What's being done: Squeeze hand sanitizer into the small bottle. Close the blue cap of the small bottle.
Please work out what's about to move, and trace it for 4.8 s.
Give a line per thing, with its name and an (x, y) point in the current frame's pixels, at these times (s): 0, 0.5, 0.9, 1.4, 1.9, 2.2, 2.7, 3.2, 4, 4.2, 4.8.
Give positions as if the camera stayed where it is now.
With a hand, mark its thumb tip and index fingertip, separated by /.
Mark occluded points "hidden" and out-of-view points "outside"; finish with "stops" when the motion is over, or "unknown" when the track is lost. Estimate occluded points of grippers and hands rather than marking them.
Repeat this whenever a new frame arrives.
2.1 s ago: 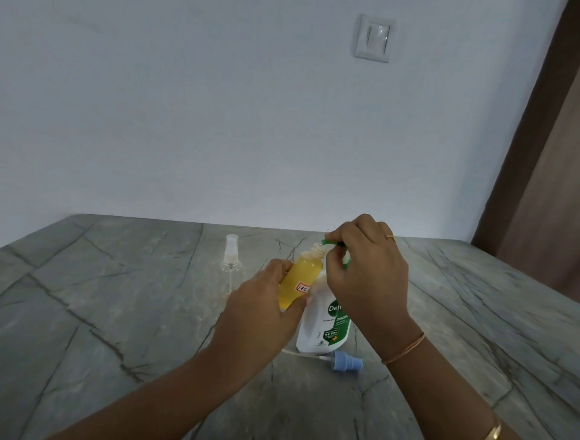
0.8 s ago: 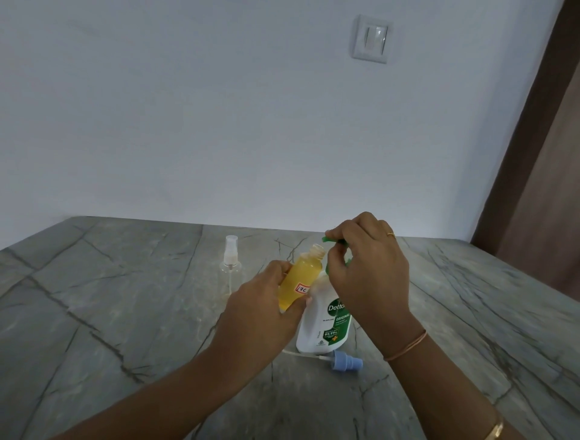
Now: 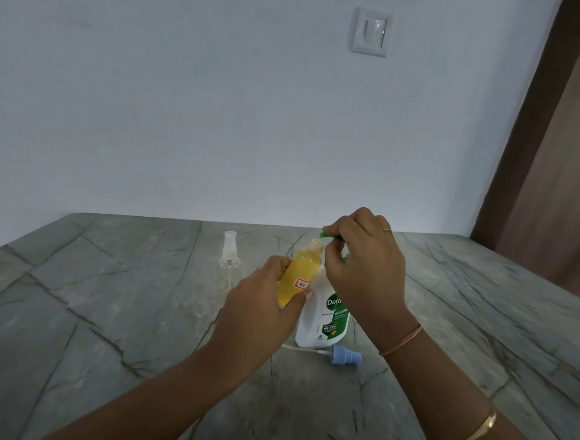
small clear bottle with red and white label: (298, 275) (298, 273) (299, 274) (287, 280) (290, 271) (292, 270) (299, 267) (299, 267) (274, 301) (263, 318) (260, 334)
blue spray cap with dip tube: (342, 356) (342, 356) (342, 356) (342, 356) (342, 356) (342, 356) (342, 356) (342, 356) (342, 356) (342, 356) (332, 328)
left hand: (313, 285)/(296, 255) (312, 283)/(297, 255) (313, 282)/(299, 256) (303, 291)/(289, 274) (305, 283)/(294, 266) (305, 279)/(296, 259) (307, 271)/(298, 250) (308, 269)/(298, 251) (290, 312)/(274, 293) (281, 330)/(268, 307) (278, 351)/(263, 317)
right hand: (339, 237)/(329, 235) (338, 239)/(328, 238) (335, 241)/(329, 236) (337, 239)/(328, 230) (337, 237)/(331, 229) (337, 236)/(331, 229) (337, 236)/(330, 229) (336, 235)/(328, 231) (337, 236)/(337, 221) (324, 286)/(329, 285) (328, 324)/(326, 315)

